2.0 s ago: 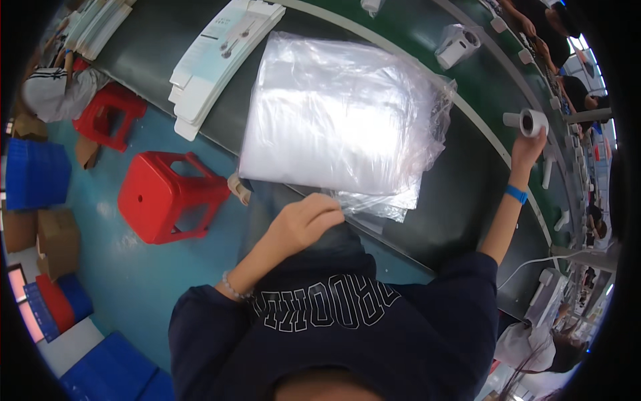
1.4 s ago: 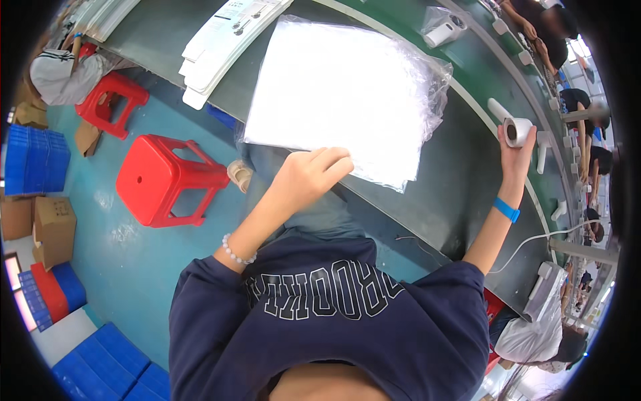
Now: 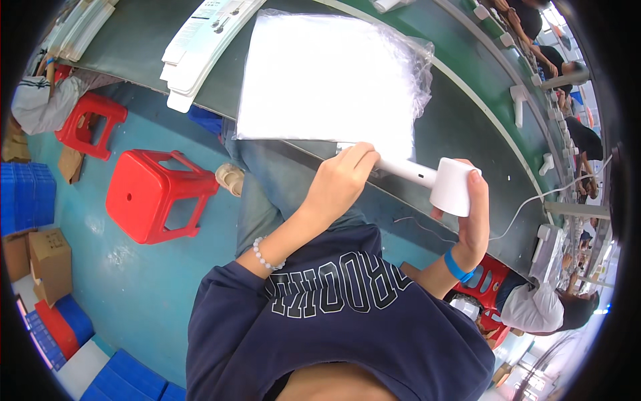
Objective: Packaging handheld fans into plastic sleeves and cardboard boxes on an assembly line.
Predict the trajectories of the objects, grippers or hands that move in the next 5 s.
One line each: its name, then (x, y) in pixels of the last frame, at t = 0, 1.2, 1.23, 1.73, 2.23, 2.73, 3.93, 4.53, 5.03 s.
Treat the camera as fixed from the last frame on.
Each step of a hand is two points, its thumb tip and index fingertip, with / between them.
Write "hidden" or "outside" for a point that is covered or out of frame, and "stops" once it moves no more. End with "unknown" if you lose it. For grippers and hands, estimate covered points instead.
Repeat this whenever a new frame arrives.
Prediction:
white handheld fan: (433, 180) (458, 166) (461, 167) (453, 161) (450, 146) (468, 107) (434, 7) stops
white handheld fan: (518, 103) (518, 103) (518, 103) (518, 103) (518, 103) (518, 103) (482, 63) (485, 65) (481, 76)
clear plastic sleeve: (379, 160) (422, 155) (425, 155) (441, 157) (447, 141) (466, 109) (434, 7) stops
clear plastic sleeve: hidden hidden hidden hidden hidden hidden (377, 174) (398, 165) (386, 174)
left hand: (366, 164)/(373, 157) (435, 215)/(455, 162) (436, 216)/(456, 164) (441, 219)/(472, 173) (453, 214)/(492, 177) (406, 190)/(434, 154) (340, 188)/(351, 179) (360, 194)/(359, 196) (361, 208)/(369, 205)
right hand: (475, 167)/(446, 163) (479, 178)/(470, 161) (477, 183)/(470, 163) (463, 182)/(474, 163) (449, 183)/(468, 154) (478, 101)/(479, 89) (477, 42)/(490, 46) (502, 60)/(496, 52) (507, 83)/(499, 81)

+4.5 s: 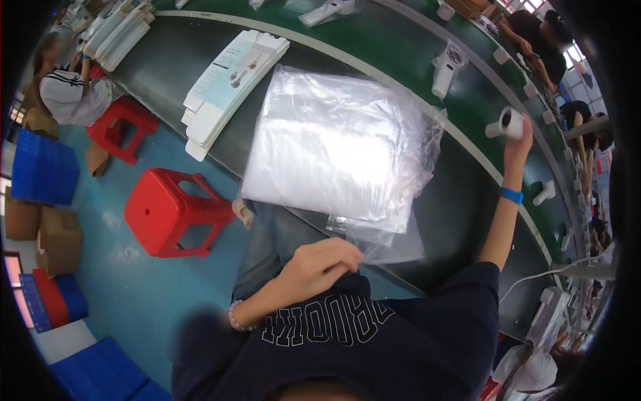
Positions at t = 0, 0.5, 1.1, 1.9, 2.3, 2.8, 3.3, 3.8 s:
white handheld fan: (506, 124) (500, 142) (479, 144) (418, 347) (427, 325) (410, 277) (428, 236) (483, 96)
clear plastic sleeve: (389, 241) (377, 247) (364, 253) (413, 258) (415, 262) (416, 237) (424, 224) (483, 97)
left hand: (348, 263)/(345, 266) (348, 274)/(355, 274) (332, 252)/(339, 245) (398, 286)/(420, 270) (398, 303)/(432, 263) (388, 285)/(417, 242) (406, 286)/(438, 236) (376, 246)/(385, 238)
right hand: (523, 119)/(518, 109) (525, 145)/(518, 142) (491, 132)/(488, 131) (443, 326)/(460, 280) (441, 306)/(458, 269) (410, 269)/(435, 243) (387, 256)/(412, 215) (490, 69)/(502, 77)

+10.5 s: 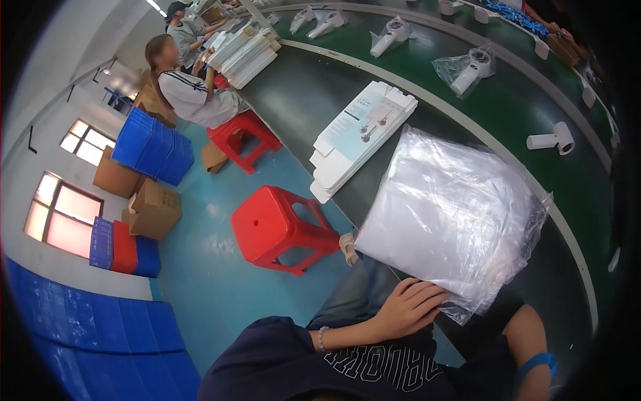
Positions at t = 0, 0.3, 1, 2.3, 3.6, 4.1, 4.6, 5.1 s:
white handheld fan: (551, 139) (551, 139) (551, 139) (512, 115) (506, 345) (504, 337) (500, 313) (572, 162)
clear plastic sleeve: (463, 306) (463, 305) (457, 302) (466, 306) (482, 320) (505, 317) (497, 314) (572, 162)
left hand: (435, 313)/(447, 293) (428, 295)/(434, 287) (427, 290)/(436, 285) (444, 309)/(447, 310) (482, 362)/(517, 335) (479, 361)/(520, 335) (485, 338)/(524, 303) (437, 317)/(455, 302)

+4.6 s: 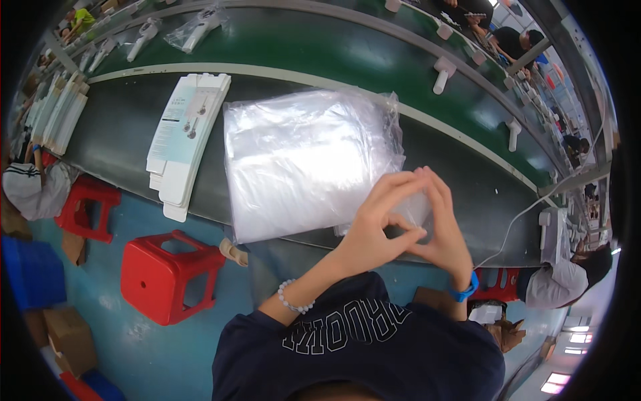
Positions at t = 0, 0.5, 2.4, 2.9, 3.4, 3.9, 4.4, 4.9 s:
white handheld fan: (413, 206) (409, 60) (373, 75) stops
white handheld fan: (443, 74) hidden (440, 271) (429, 266) (435, 251) (431, 226) (412, 208) (423, 75)
clear plastic sleeve: (413, 206) (410, 60) (373, 75) stops
clear plastic sleeve: hidden hidden (382, 227) (385, 229) (410, 218) (421, 198) (412, 200) (423, 75)
left hand: (417, 233)/(430, 184) (358, 249)/(364, 227) (357, 236)/(362, 229) (357, 241)/(369, 225) (406, 264)/(425, 233) (410, 258)/(428, 218) (401, 244)/(412, 195) (354, 263)/(355, 231)
right hand: (406, 233)/(426, 175) (412, 41)/(415, 39) (457, 296)/(458, 236) (432, 282)/(442, 242) (441, 269)/(446, 225) (426, 253)/(441, 207) (391, 226)/(415, 180) (426, 51)/(425, 57)

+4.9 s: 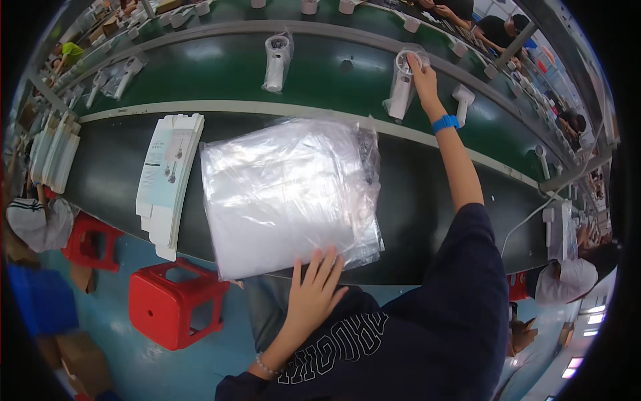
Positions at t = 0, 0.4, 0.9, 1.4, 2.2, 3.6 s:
white handheld fan: (403, 85) (377, 81) stops
white handheld fan: (462, 103) (462, 103) (449, 98) (437, 175) (404, 293) (414, 86)
clear plastic sleeve: (403, 85) (377, 81) stops
clear plastic sleeve: hidden (354, 265) (364, 263) (363, 253) (394, 257) (423, 76)
left hand: (343, 288)/(341, 258) (334, 288)/(341, 274) (345, 291)/(347, 282) (360, 276)/(361, 260) (395, 285)/(409, 246) (202, 161)/(187, 140)
right hand: (406, 58)/(406, 63) (433, 76)/(440, 63) (455, 87)/(462, 68) (466, 145)/(473, 120) (425, 293)/(417, 246) (426, 58)/(429, 52)

